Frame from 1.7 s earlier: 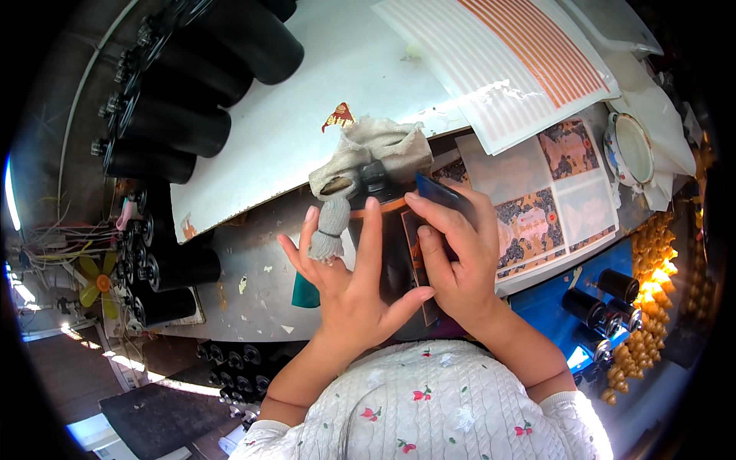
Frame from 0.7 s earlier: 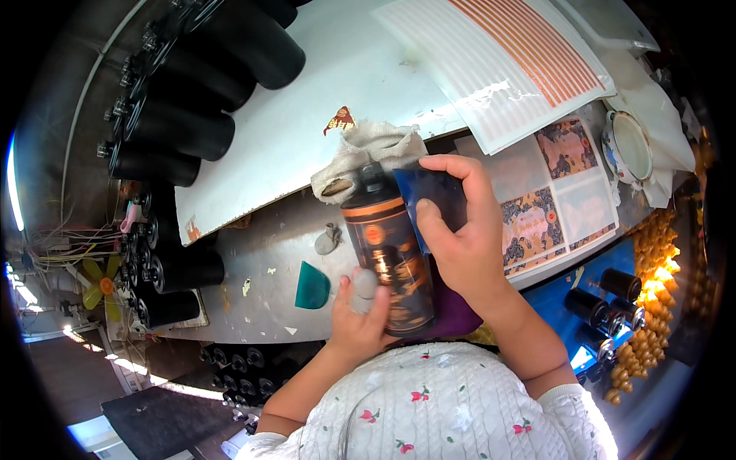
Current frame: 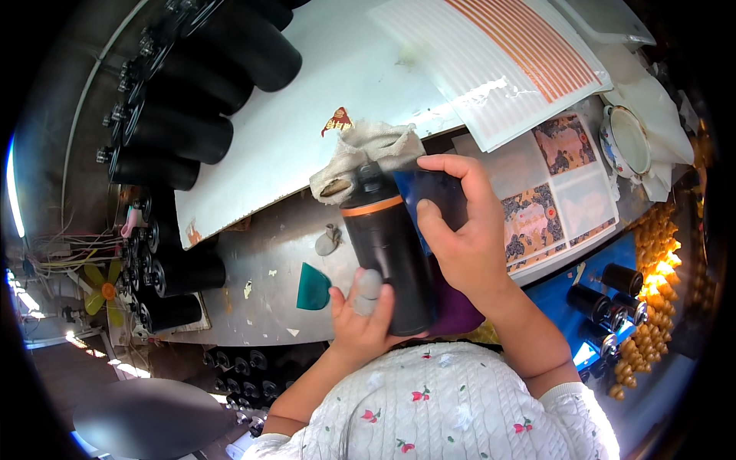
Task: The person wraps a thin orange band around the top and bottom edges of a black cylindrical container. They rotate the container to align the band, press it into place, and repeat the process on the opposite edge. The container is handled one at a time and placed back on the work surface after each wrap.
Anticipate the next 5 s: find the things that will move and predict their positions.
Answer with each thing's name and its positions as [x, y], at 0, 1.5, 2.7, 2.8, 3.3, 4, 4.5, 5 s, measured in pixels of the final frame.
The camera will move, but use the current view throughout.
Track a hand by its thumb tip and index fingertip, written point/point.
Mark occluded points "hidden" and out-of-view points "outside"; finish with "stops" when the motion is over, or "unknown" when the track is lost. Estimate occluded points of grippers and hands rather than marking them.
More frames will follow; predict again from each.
black bottle with gold label: [389, 255] [386, 251] [403, 246] [401, 258] [397, 262] stops
blue squeegee card: [429, 198] [576, 99] [572, 359] [486, 426] [530, 328] [537, 310] [539, 306] [542, 307]
thin orange band: hidden [537, 77] [507, 308] [454, 372] [443, 309] [454, 303] [446, 305] [460, 299]
left hand: [422, 328]/[375, 281] [426, 313]/[412, 257] [423, 318]/[367, 265] [444, 350]/[410, 283] [384, 335]/[379, 334] [390, 320]/[389, 321] [373, 308]/[368, 306] [432, 352]/[403, 313]
right hand: [429, 204]/[428, 165] [584, 60]/[589, 69] [582, 304]/[610, 285] [502, 382]/[520, 366] [528, 282]/[543, 256] [534, 267]/[547, 243] [536, 262]/[548, 239] [543, 257]/[554, 238]

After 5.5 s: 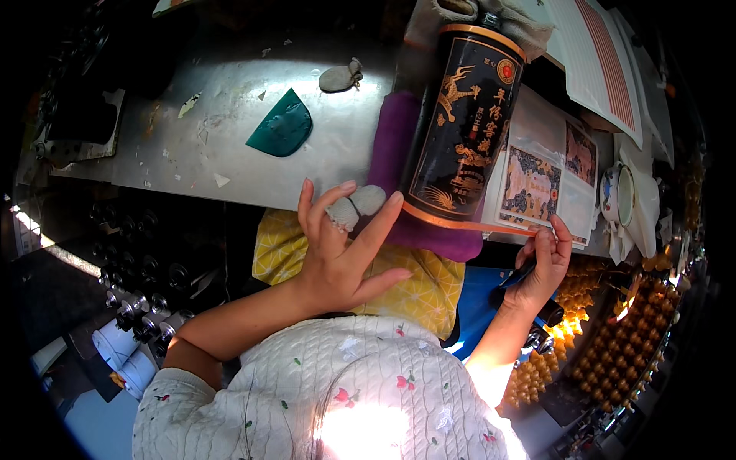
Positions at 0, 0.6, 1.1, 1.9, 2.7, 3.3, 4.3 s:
blue squeegee card: [516, 276] [492, 276] [462, 275] [456, 276] [457, 273] [456, 272] [467, 276]
thin orange band: [454, 224] [437, 220] [434, 221] [439, 222] [430, 216] [414, 208] [429, 215]
left hand: [407, 273]/[397, 204] [406, 279]/[399, 209] [408, 279]/[409, 218] [416, 274]/[426, 224] [412, 276]/[394, 191] [425, 295]/[441, 243] [415, 199]/[450, 138]
right hand: [542, 228]/[554, 218] [504, 231]/[530, 199] [446, 224]/[482, 173] [443, 223]/[484, 171] [443, 220]/[485, 172] [444, 221]/[484, 171] [460, 223]/[468, 217]

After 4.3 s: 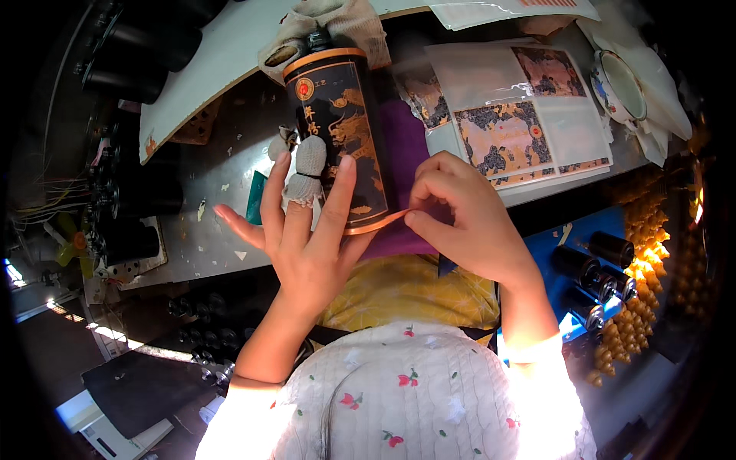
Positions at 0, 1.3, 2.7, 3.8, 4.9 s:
thin orange band: [377, 224] [358, 230] [361, 231] [395, 213] [364, 229]
left hand: [371, 213]/[346, 156] [369, 221]/[301, 159] [396, 286]/[316, 218] [427, 311]/[376, 218] [398, 307]/[328, 222]
right hand: [415, 217]/[425, 208] [406, 254]/[387, 229] [400, 260]/[387, 221] [401, 262]/[393, 215] [397, 269]/[381, 224]

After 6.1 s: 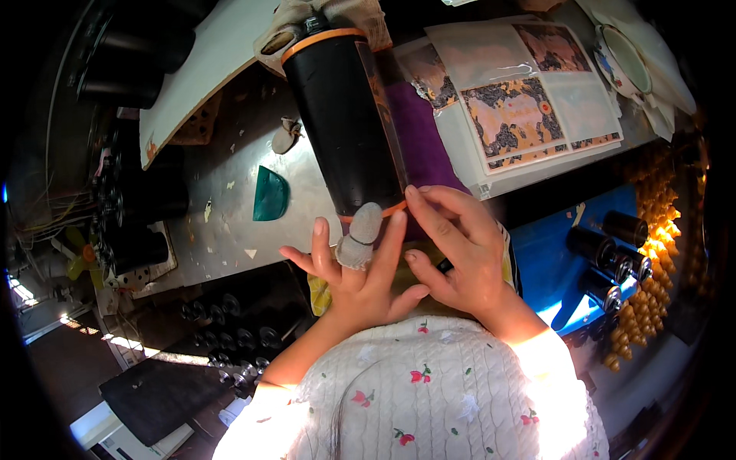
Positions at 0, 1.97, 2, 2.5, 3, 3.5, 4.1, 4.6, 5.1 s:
blue squeegee card: [444, 266] [434, 210] [435, 211] [432, 211] [435, 208] [438, 207] [437, 265] [423, 254] [418, 273]
thin orange band: [390, 210] [373, 223] [373, 223] [365, 222] [367, 219] [369, 214] [379, 211] [371, 213] [370, 215]
left hand: [432, 285]/[396, 223] [387, 206]/[309, 130] [384, 208]/[304, 131] [381, 212]/[296, 144] [373, 214]/[299, 156] [375, 216]/[293, 145] [374, 205]/[315, 145] [379, 204]/[316, 143] [378, 221]/[317, 147]
right hand: [418, 248]/[412, 191] [421, 213]/[423, 185] [424, 212]/[427, 185] [426, 211]/[433, 185] [427, 208]/[436, 184] [442, 202]/[448, 178] [424, 214]/[428, 190] [400, 203]/[415, 186] [400, 225]/[403, 207]

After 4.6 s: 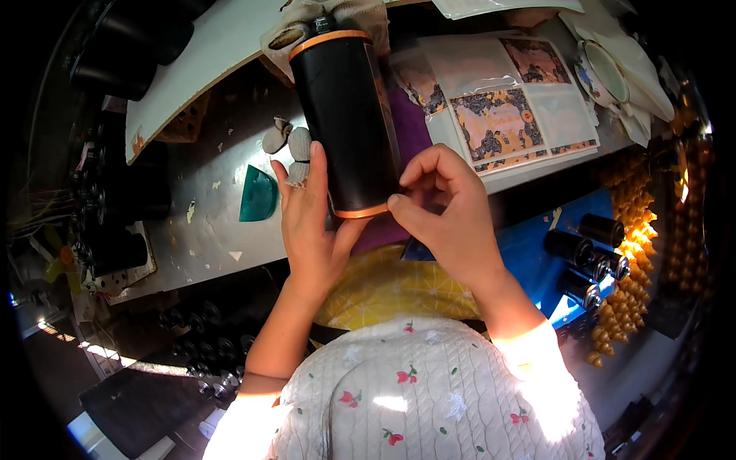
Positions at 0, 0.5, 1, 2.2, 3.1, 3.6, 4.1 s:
black bottle with gold label: [346, 124] [359, 121] [372, 121] [369, 125] [352, 127] [350, 128] [332, 132]
blue squeegee card: [417, 251] [413, 269] [406, 271] [411, 263] [512, 195] [440, 209] [413, 235]
thin orange band: [366, 212] [366, 213] [370, 214] [385, 211] [374, 214] [373, 215] [357, 217]
left hand: [370, 205]/[314, 141] [373, 219]/[317, 144] [350, 208]/[320, 146] [371, 209]/[319, 147] [372, 215]/[318, 149] [373, 208]/[326, 149] [369, 211]/[319, 157]
right hand: [395, 202]/[409, 185] [395, 223]/[399, 205] [384, 234]/[398, 210] [399, 208]/[418, 196] [527, 148]/[508, 141] [429, 212]/[432, 186] [418, 224]/[413, 205]

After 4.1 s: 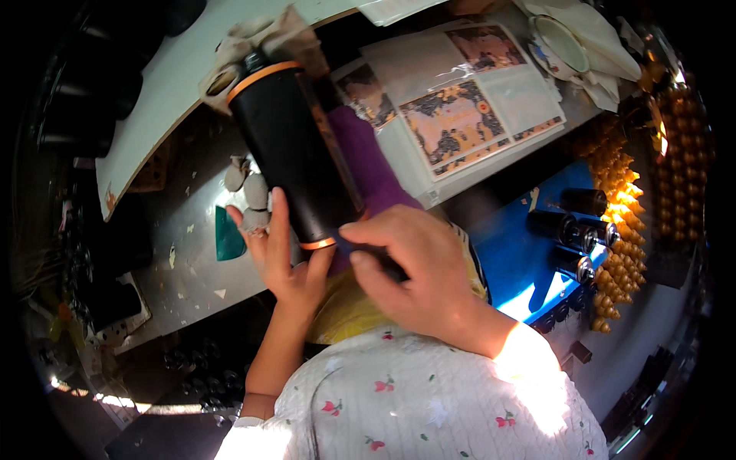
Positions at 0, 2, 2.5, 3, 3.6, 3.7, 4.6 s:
black bottle with gold label: [296, 153] hidden [560, 406] hidden hidden hidden hidden
blue squeegee card: [374, 255] [536, 342] hidden hidden [462, 268] [457, 274] [506, 88]
plain black bottle: hidden hidden hidden hidden outside outside [301, 154]
right hand: [377, 243]/[367, 226] [550, 342]/[553, 344] [573, 231]/[589, 225] [419, 266]/[414, 246] [461, 224]/[453, 214] [453, 228]/[445, 215] [503, 58]/[526, 59]

